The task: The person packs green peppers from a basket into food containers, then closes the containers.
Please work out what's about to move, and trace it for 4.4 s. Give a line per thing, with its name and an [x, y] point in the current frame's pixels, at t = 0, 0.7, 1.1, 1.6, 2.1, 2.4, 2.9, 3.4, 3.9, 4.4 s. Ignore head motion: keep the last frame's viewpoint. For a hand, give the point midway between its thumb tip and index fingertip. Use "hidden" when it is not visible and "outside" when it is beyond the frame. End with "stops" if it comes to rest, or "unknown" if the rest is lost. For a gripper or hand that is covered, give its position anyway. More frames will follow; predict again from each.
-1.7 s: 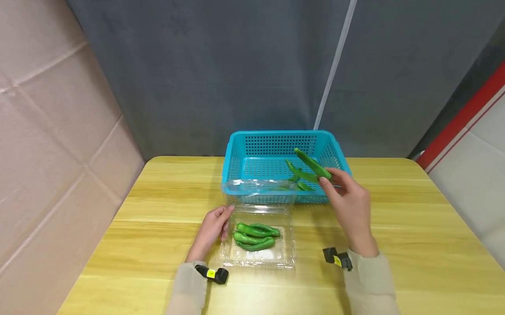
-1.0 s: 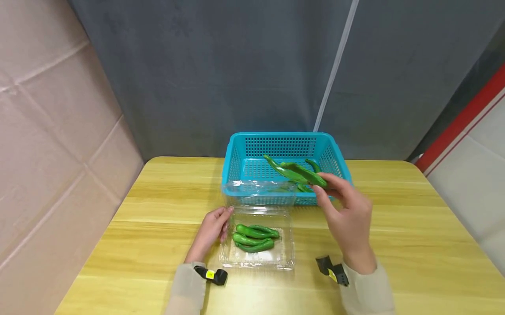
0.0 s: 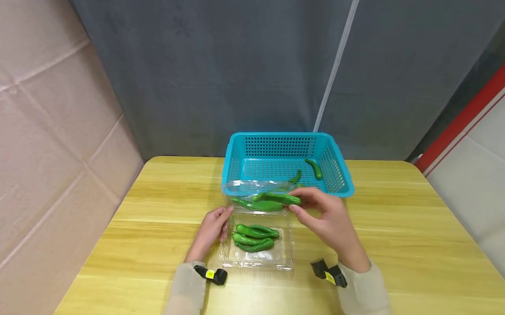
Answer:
pair of long green peppers: [268, 202] [259, 220] [256, 226] [255, 231] [254, 235] [252, 239] [251, 242] stops
right hand: [291, 205] [275, 217] [270, 225] [270, 232] [270, 237] [267, 241] [264, 244] [266, 244] [265, 244] [261, 240]

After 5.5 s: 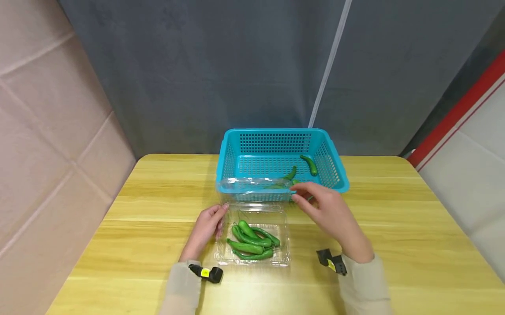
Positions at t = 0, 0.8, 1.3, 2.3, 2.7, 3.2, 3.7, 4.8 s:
right hand: [292, 196] [314, 173] [309, 169] [305, 172] [303, 175] [305, 180] [305, 179] [308, 172]

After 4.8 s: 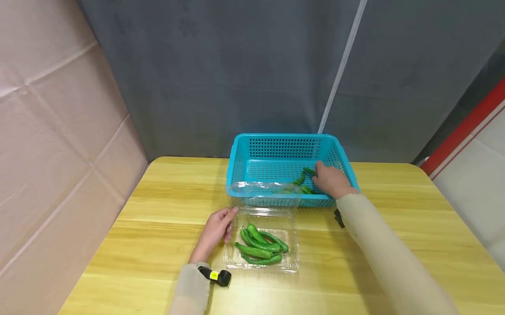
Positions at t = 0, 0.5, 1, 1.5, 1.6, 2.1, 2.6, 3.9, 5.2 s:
single green pepper: [312, 172] [307, 167] [306, 165] [306, 164] [306, 164] [306, 167] [307, 169] [280, 196] [264, 221]
right hand: [316, 177] [313, 168] [313, 166] [314, 166] [314, 166] [314, 171] [317, 175] [297, 202] [278, 228]

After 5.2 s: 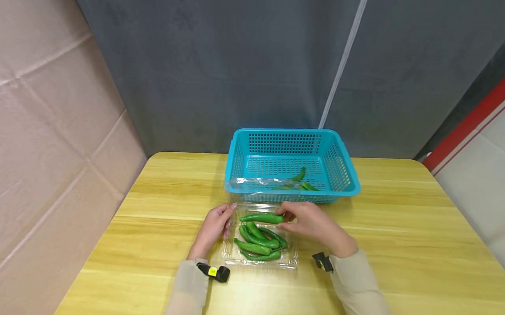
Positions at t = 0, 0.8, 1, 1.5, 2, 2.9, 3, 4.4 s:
right hand: [278, 225] [273, 231] [271, 232] [269, 229] [268, 230] [267, 228] [267, 227] [298, 198]

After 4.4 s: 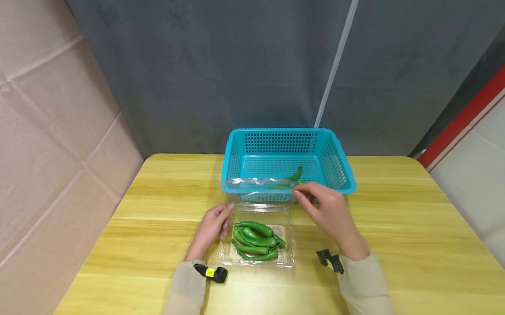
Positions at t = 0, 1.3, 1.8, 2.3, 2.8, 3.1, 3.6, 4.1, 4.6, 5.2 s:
pair of green peppers: [304, 185] [304, 185] [304, 185] [304, 185] [304, 185] [304, 185] [301, 185] [301, 184] [298, 179] [298, 173]
right hand: [295, 197] [304, 176] [303, 177] [302, 178] [302, 182] [304, 182] [303, 186] [308, 186] [299, 180] [298, 171]

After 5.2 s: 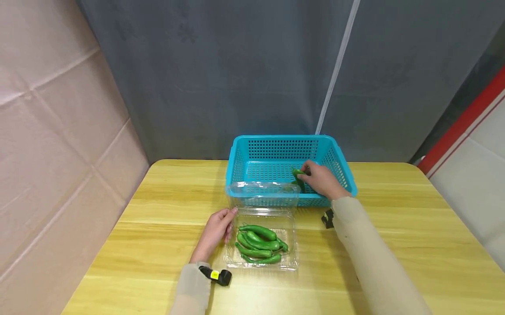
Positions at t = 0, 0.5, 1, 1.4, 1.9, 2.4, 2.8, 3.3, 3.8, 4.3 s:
pair of green peppers: [299, 177] [299, 176] [300, 173] [302, 172] [302, 170] [306, 170] [309, 171] [309, 176] [313, 179] [311, 183]
right hand: [300, 175] [300, 173] [301, 169] [303, 167] [303, 166] [308, 165] [310, 166] [312, 172] [319, 174] [314, 178]

